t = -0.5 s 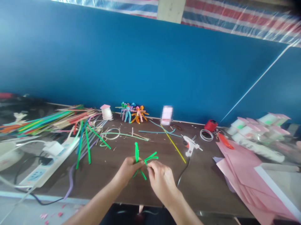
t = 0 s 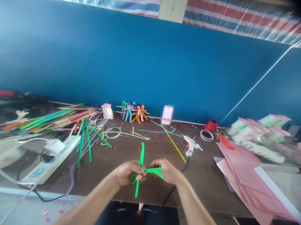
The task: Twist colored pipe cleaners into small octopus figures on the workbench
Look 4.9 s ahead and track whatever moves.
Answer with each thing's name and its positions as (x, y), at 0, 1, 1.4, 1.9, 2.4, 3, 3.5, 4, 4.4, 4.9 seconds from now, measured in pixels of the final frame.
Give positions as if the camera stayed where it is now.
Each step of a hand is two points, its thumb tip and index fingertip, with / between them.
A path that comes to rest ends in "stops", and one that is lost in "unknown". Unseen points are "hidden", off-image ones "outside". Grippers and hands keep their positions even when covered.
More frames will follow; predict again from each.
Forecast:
green pipe cleaner figure: (143, 171) (144, 165) (143, 164) (143, 164) (143, 162) (147, 165) (150, 163) (150, 165) (149, 157) (151, 167)
left hand: (145, 171)/(143, 175) (145, 164)/(145, 165) (147, 158)/(146, 162) (145, 158)/(145, 161) (147, 160)/(146, 158) (152, 164)/(150, 165) (154, 167)/(151, 167) (154, 164)/(153, 169) (149, 162)/(149, 164) (149, 165)/(151, 168)
right hand: (150, 171)/(150, 173) (151, 171)/(147, 175) (152, 169)/(149, 173) (153, 167)/(155, 173) (160, 163)/(160, 160) (154, 164)/(150, 169) (154, 162)/(152, 168) (155, 164)/(153, 165) (159, 160)/(154, 166) (150, 167)/(150, 175)

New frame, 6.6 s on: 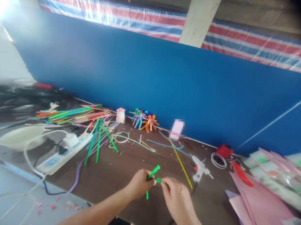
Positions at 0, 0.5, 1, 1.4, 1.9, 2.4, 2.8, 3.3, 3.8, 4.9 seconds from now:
green pipe cleaner figure: (153, 179) (149, 177) (152, 176) (151, 181) (150, 176) (151, 181) (152, 180) (152, 180) (151, 192) (153, 186)
left hand: (155, 181)/(154, 186) (154, 174)/(152, 177) (157, 175)/(155, 176) (154, 181)/(151, 181) (154, 174)/(152, 176) (156, 182)/(154, 182) (157, 179)/(155, 180) (158, 179)/(155, 182) (154, 193)/(151, 192) (157, 187)/(157, 189)
right hand: (165, 183)/(161, 185) (160, 183)/(157, 185) (159, 185)/(158, 187) (159, 185)/(155, 186) (166, 178)/(167, 175) (169, 177)/(166, 175) (170, 178)/(166, 169) (163, 183)/(160, 174) (160, 190)/(161, 188) (161, 185)/(159, 188)

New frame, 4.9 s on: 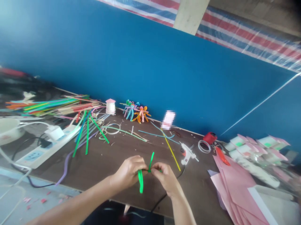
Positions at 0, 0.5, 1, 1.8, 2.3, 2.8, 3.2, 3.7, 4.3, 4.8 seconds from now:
left hand: (147, 171)/(148, 173) (148, 172)/(147, 174) (146, 173)/(142, 176) (148, 166)/(146, 171) (147, 171)/(143, 172) (145, 158)/(148, 165) (149, 170)/(145, 176) (149, 173)/(147, 175) (148, 173)/(146, 175) (146, 168)/(147, 173)
right hand: (152, 169)/(150, 172) (150, 174)/(148, 172) (152, 173)/(147, 174) (146, 173)/(147, 182) (151, 168)/(154, 159) (154, 163)/(149, 169) (152, 165)/(150, 172) (150, 168)/(150, 168) (150, 173)/(150, 171) (151, 167)/(150, 173)

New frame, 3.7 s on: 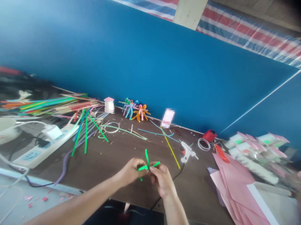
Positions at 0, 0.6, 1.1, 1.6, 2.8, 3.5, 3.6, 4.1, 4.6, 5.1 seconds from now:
green pipe cleaner figure: (146, 167) (141, 172) (146, 172) (140, 170) (141, 173) (146, 172) (146, 170) (141, 171) (148, 156) (143, 157)
left hand: (149, 171)/(146, 174) (147, 171)/(145, 174) (146, 167)/(146, 172) (146, 169)/(144, 172) (147, 173)/(145, 175) (146, 167)/(146, 174) (148, 168)/(146, 174) (148, 168)/(147, 172) (133, 148)/(142, 151) (148, 159)/(150, 158)
right hand: (149, 167)/(149, 167) (150, 171)/(150, 169) (150, 166)/(150, 171) (149, 168)/(147, 170) (150, 172)/(148, 171) (151, 168)/(151, 171) (150, 169)/(151, 172) (151, 170)/(149, 167) (155, 164)/(156, 164) (150, 164)/(150, 164)

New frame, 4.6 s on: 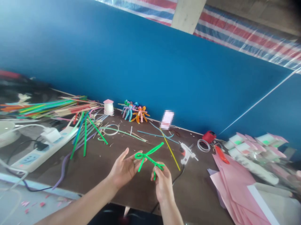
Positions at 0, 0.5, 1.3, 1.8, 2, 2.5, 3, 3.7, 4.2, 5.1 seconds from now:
green pipe cleaner figure: (148, 157) (142, 158) (145, 143) (146, 143) (146, 143) (146, 143) (146, 144) (144, 145) (147, 146) (148, 144)
left hand: (133, 150)/(141, 153) (148, 161)/(149, 160) (148, 148)/(151, 148) (149, 147)/(150, 147) (149, 149)/(150, 148) (150, 151)/(151, 150) (150, 151)/(150, 150) (148, 151)/(149, 150) (149, 151)/(149, 152) (149, 150)/(146, 154)
right hand: (155, 166)/(156, 166) (149, 166)/(149, 166) (146, 153)/(146, 157) (148, 153)/(145, 158) (149, 153)/(147, 159) (152, 151)/(152, 160) (151, 152)/(150, 160) (151, 153)/(148, 159) (149, 153)/(146, 161) (150, 155)/(149, 156)

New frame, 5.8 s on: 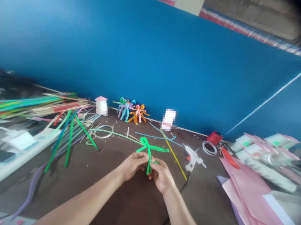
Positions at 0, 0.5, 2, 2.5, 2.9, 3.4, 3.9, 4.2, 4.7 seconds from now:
green pipe cleaner figure: (149, 151) (148, 152) (154, 147) (155, 152) (156, 148) (161, 157) (165, 163) (165, 161) (164, 157)
left hand: (150, 157)/(151, 162) (150, 157)/(148, 162) (147, 158)/(149, 157) (145, 157)/(146, 160) (149, 158)/(148, 160) (147, 162)/(148, 168) (150, 164)/(151, 165) (149, 163)/(151, 163) (149, 162)/(153, 159)
right hand: (150, 162)/(150, 164) (149, 162)/(149, 165) (151, 162)/(149, 158) (149, 164)/(147, 164) (150, 161)/(150, 161) (150, 160)/(152, 160) (154, 160)/(156, 165) (154, 160)/(155, 160) (155, 159)/(155, 166)

